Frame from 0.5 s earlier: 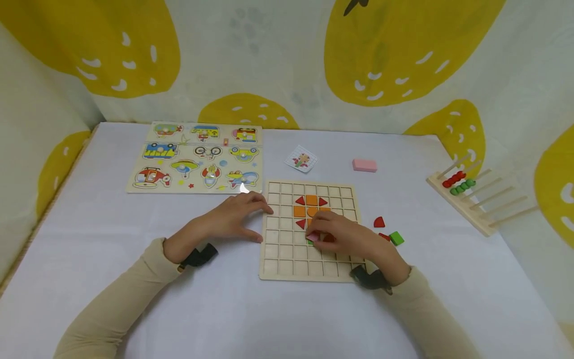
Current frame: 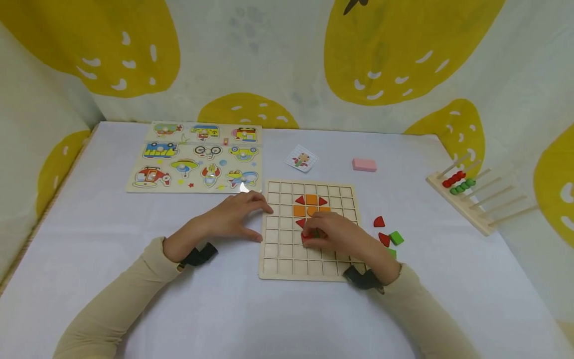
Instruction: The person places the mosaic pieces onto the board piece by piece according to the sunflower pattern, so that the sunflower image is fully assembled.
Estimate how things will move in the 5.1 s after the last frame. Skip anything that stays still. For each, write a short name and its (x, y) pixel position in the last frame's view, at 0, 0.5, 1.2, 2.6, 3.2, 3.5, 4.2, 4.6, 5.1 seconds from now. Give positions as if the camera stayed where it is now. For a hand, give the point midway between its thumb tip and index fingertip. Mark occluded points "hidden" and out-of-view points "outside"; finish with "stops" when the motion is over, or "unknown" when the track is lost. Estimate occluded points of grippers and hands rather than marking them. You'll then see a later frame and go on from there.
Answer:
red quarter-circle mosaic piece: (378, 221) (378, 221) hidden (379, 219) (370, 219) (368, 219) (367, 218) (352, 220) (328, 224)
right hand: (310, 244) (304, 244) (333, 228) (382, 224) (375, 223) (373, 223) (370, 224) (354, 225) (331, 231)

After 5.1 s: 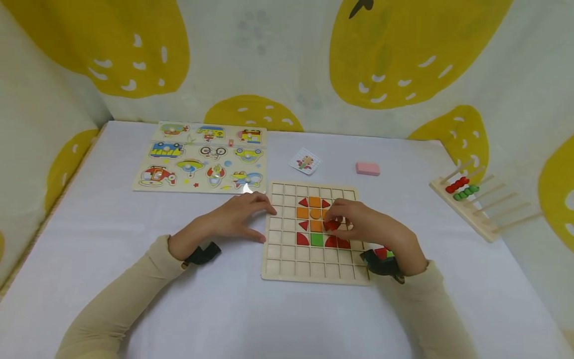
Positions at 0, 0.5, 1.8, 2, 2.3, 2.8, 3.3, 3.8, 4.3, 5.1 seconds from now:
red quarter-circle mosaic piece: (331, 225) (305, 235) (290, 238) stops
green square mosaic piece: (399, 242) (399, 242) (399, 242) (399, 242) (399, 242) (399, 242) (399, 242) (398, 240) (391, 235) (379, 227)
right hand: (334, 233) (307, 245) (294, 245) (297, 244) (312, 240) (340, 236) (373, 232) (397, 239) (394, 239) (384, 229)

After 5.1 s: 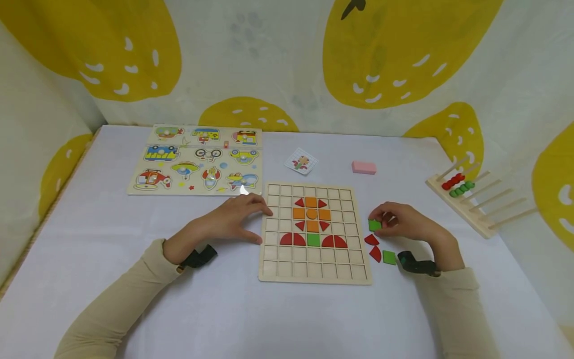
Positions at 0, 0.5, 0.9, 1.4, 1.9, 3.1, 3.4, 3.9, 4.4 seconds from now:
green square mosaic piece: (375, 225) (368, 220) (355, 228) (330, 243) (319, 255) (314, 254) stops
right hand: (381, 228) (373, 223) (360, 230) (335, 251) (324, 263) (337, 251) (353, 241) (373, 240) (376, 239)

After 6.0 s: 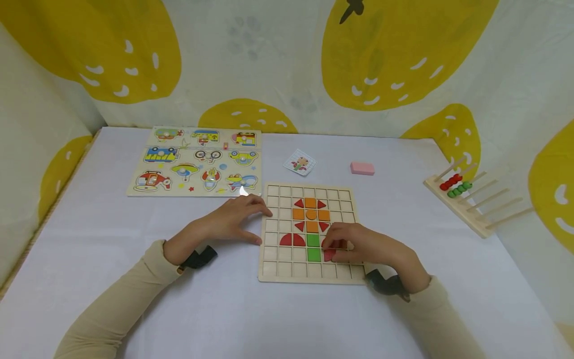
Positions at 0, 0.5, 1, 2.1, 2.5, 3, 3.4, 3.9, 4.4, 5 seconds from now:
red quarter-circle mosaic piece: (375, 256) (375, 256) (375, 256) (370, 244) (369, 239) (369, 234) (369, 233) (360, 233) (327, 242) (303, 253)
right hand: (334, 259) (335, 258) (359, 250) (373, 243) (375, 241) (374, 237) (373, 236) (364, 237) (332, 248) (309, 262)

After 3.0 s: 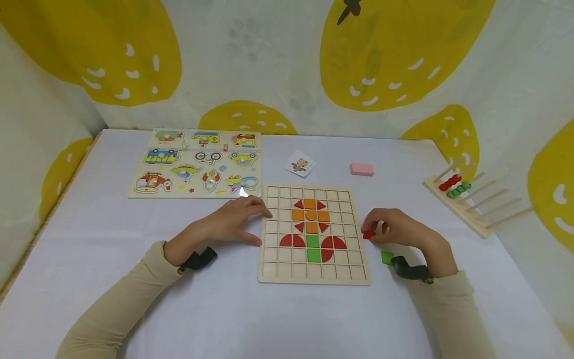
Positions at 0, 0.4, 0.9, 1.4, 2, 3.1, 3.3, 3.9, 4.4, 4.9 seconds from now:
red quarter-circle mosaic piece: (369, 234) (368, 233) (359, 233) (326, 243) (303, 254) stops
green square mosaic piece: (387, 257) (387, 257) (387, 257) (387, 257) (387, 257) (387, 257) (387, 257) (387, 257) (387, 257) (379, 242)
right hand: (373, 238) (373, 236) (364, 237) (332, 249) (309, 262) (328, 254) (341, 252) (381, 252) (387, 256) (383, 246)

